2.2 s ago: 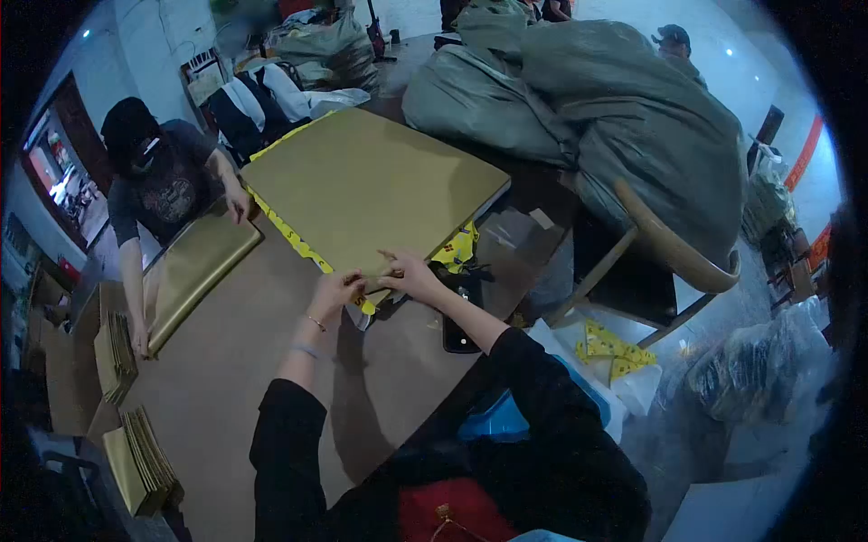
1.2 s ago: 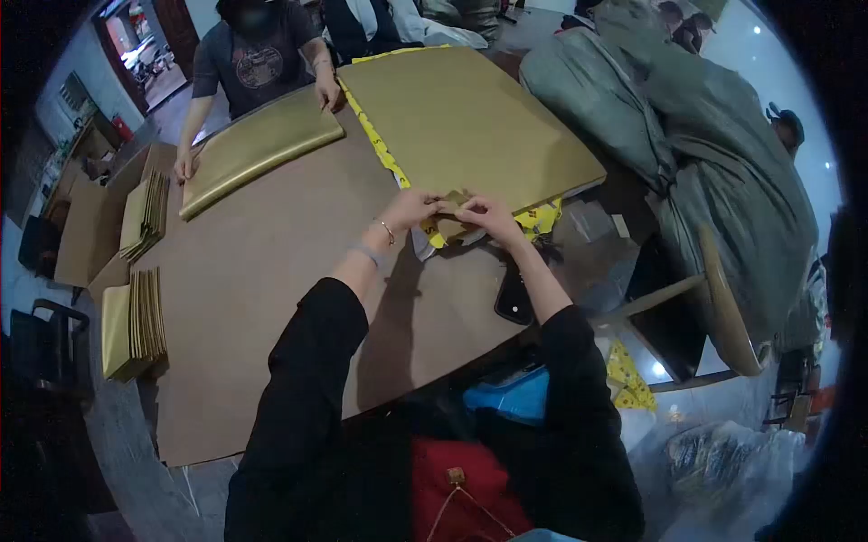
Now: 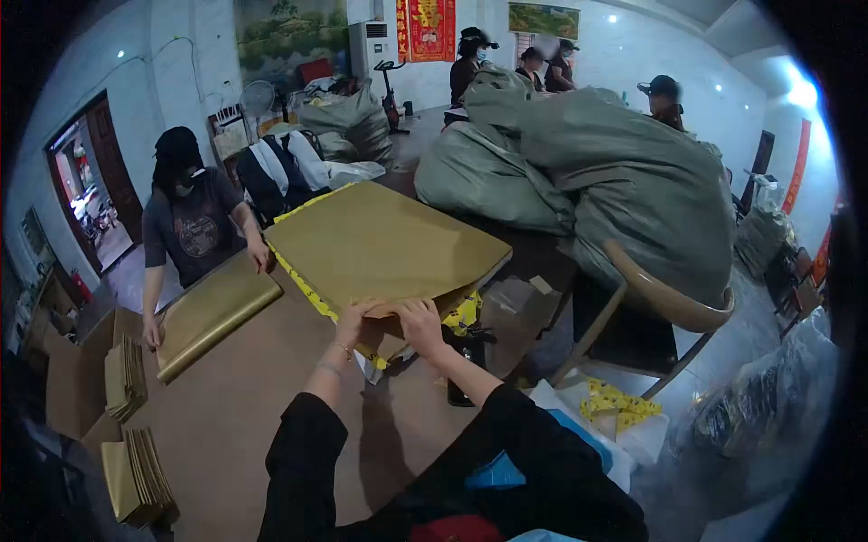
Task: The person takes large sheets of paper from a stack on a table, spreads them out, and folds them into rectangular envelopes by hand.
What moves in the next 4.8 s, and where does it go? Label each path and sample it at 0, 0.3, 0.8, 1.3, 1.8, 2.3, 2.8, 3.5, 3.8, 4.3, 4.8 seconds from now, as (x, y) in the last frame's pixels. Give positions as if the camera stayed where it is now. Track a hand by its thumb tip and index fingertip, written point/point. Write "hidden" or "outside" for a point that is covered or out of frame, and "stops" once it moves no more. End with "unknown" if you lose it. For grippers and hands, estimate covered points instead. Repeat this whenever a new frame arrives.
large gold paper sheet: (384, 244) (387, 235) (283, 243) (186, 315) (269, 451) (291, 457) (246, 487) (229, 488) (224, 490) (260, 486) (247, 469)
left hand: (370, 313)/(381, 299) (361, 268)/(374, 247) (103, 182)/(117, 167) (24, 303)/(30, 289) (100, 402)/(108, 395) (210, 507)/(216, 503) (192, 518)/(189, 526) (193, 519)/(188, 524) (179, 523)/(176, 527) (192, 516)/(191, 522) (192, 520)/(192, 521)
right hand: (402, 317)/(395, 308) (411, 340)/(415, 309) (419, 312)/(413, 299) (320, 308)/(304, 282) (347, 412)/(345, 389) (347, 418)/(350, 402) (447, 468)/(438, 472) (440, 451)/(433, 453) (410, 475)/(403, 477) (344, 508)/(339, 507) (366, 524)/(364, 523)

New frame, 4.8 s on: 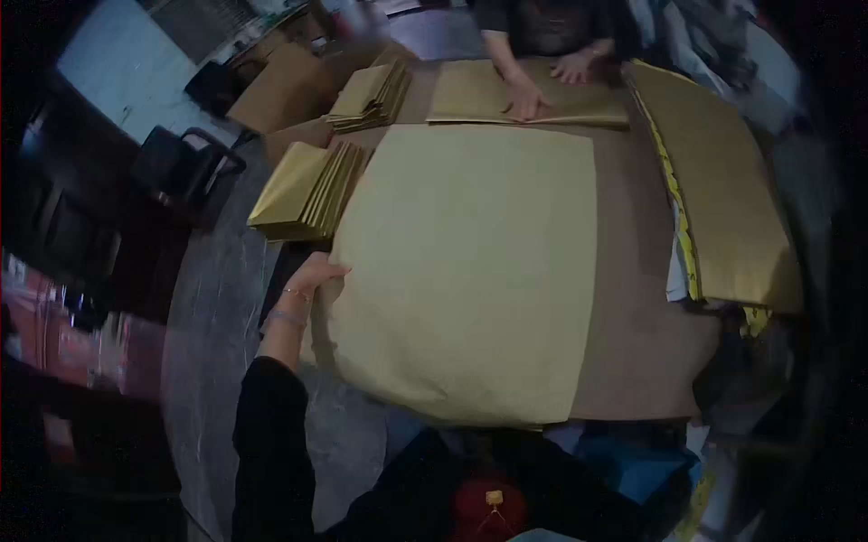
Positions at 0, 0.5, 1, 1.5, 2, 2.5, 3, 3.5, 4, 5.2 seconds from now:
large gold paper sheet: (464, 264) (477, 262) (498, 294) (508, 295) (513, 289) (522, 279) (524, 268) (512, 258) (521, 261) (527, 262)
left hand: (347, 271)/(344, 271) (350, 270)/(354, 267) (358, 276)/(362, 262) (339, 314)/(357, 301) (364, 325)/(365, 337) (381, 340)/(378, 345) (379, 327)/(378, 335) (385, 330)/(375, 328) stops
right hand: (511, 405)/(508, 400) (551, 411)/(546, 401) (607, 392)/(605, 368) (614, 371)/(605, 348) (654, 322)/(654, 312) (661, 322)/(653, 326) (651, 306)/(659, 315) (652, 288)/(660, 296) stops

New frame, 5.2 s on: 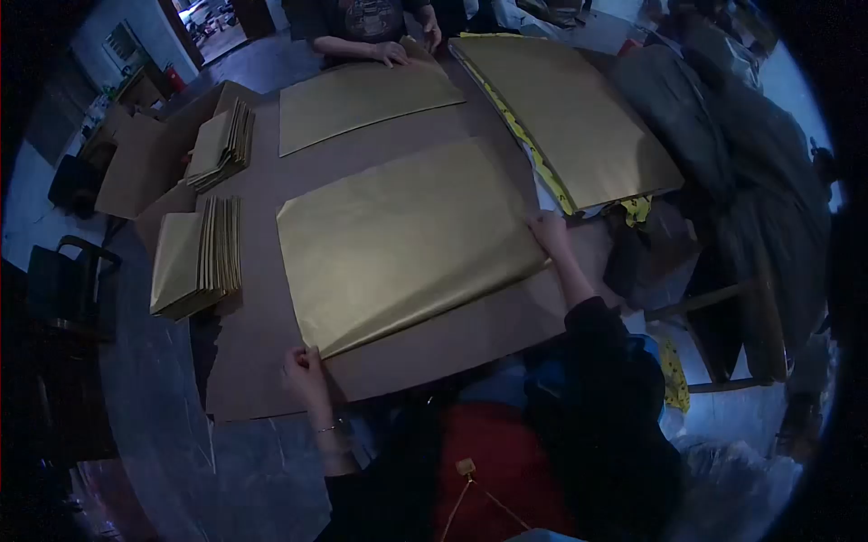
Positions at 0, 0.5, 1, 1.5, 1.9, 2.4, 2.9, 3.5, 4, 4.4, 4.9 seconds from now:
large gold paper sheet: (407, 241) (407, 241) (416, 239) (409, 236) (414, 244) (416, 245) (412, 241) (428, 237) stops
left hand: (314, 349)/(302, 354) (335, 345)/(339, 333) (354, 339)/(339, 322) (363, 342)/(341, 323) (341, 341)/(329, 323) (362, 341)/(340, 319) (374, 342)/(340, 319) (373, 345)/(342, 319) stops
right hand: (525, 217)/(537, 220) (525, 219)/(534, 222) (525, 220)/(532, 221) (510, 215)/(521, 204) (326, 359)/(321, 321) (362, 338)/(353, 305) (555, 255)/(552, 254) (607, 255)/(646, 265) (610, 249)/(647, 258) (407, 354)/(401, 318) (401, 366)/(393, 333)

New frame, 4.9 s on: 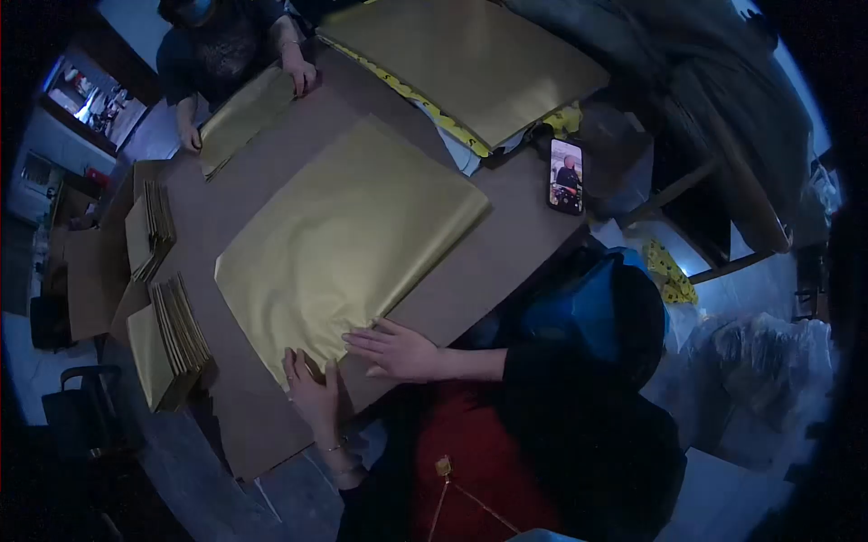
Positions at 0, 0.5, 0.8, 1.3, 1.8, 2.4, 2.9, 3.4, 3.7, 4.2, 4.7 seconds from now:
large gold paper sheet: (346, 244) (342, 244) (333, 248) (335, 242) (328, 253) (313, 277) (312, 291) (318, 278) (329, 258) (320, 261) (309, 270)
left hand: (329, 365)/(298, 353) (329, 364)/(298, 353) (330, 363)/(298, 354) (334, 366)/(298, 354) (329, 363)/(298, 353) (301, 390)/(266, 402) (292, 395)/(268, 399) (370, 349)/(345, 332) (383, 353)/(351, 332) (394, 350)/(361, 328) (408, 346)/(372, 318)
right hand: (369, 375)/(349, 346) (457, 265)/(446, 235) (492, 222)/(483, 194) (356, 345)/(337, 315) (436, 256)/(432, 221) (447, 238)/(440, 209) (440, 251)/(433, 218) (445, 215)/(443, 197) (489, 184)/(501, 184) (483, 198)/(468, 200) (426, 202)/(427, 192)

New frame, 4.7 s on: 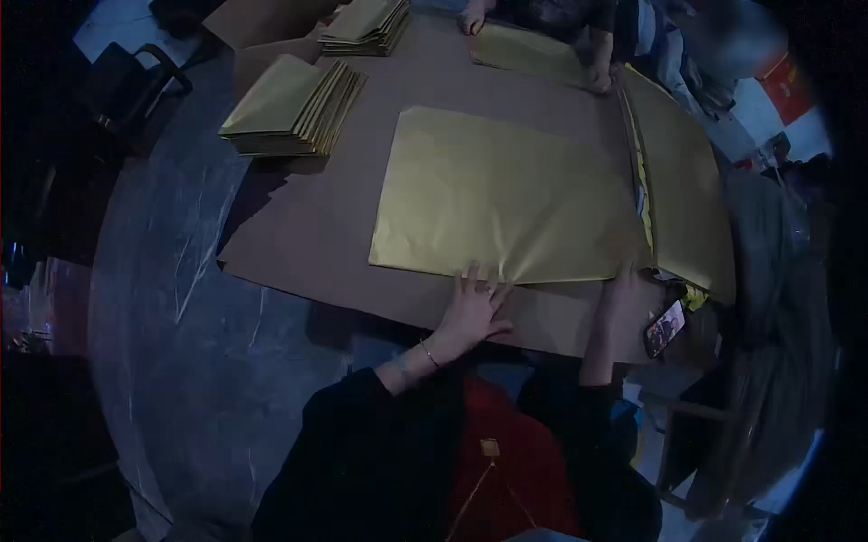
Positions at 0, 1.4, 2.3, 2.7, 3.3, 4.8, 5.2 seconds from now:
large gold paper sheet: (505, 199) (450, 189) (450, 189) (449, 188) (451, 192) (453, 186) (456, 184)
left hand: (510, 327)/(509, 281) (502, 320)/(509, 286) (500, 319)/(511, 288) (466, 334)/(469, 327) (390, 280)/(386, 264) (492, 276)/(481, 240) unknown
right hand: (628, 257)/(624, 250) (395, 262)/(380, 238) (392, 266)/(379, 240) (392, 272)/(383, 238) (394, 271)/(393, 229) (499, 266)/(503, 239) (506, 244)/(506, 217)

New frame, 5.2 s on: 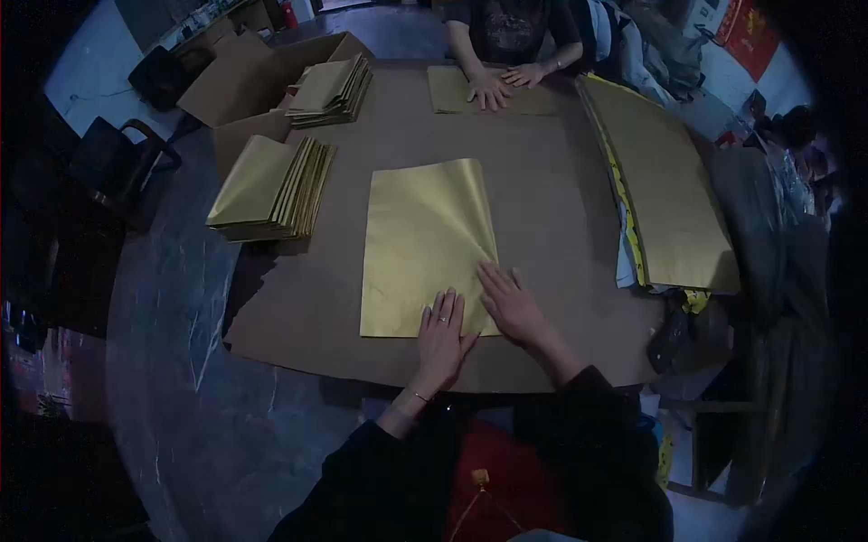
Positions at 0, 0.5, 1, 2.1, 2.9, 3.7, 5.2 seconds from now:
large gold paper sheet: (429, 247) (435, 250) (445, 258) (433, 250) (435, 251) (432, 256) (442, 323)
right hand: (486, 297)/(483, 270) (486, 214)/(478, 194) (479, 196)/(482, 177) (500, 330)/(501, 301) (496, 338)/(492, 311) (499, 344)/(498, 314) (514, 332)/(494, 311)

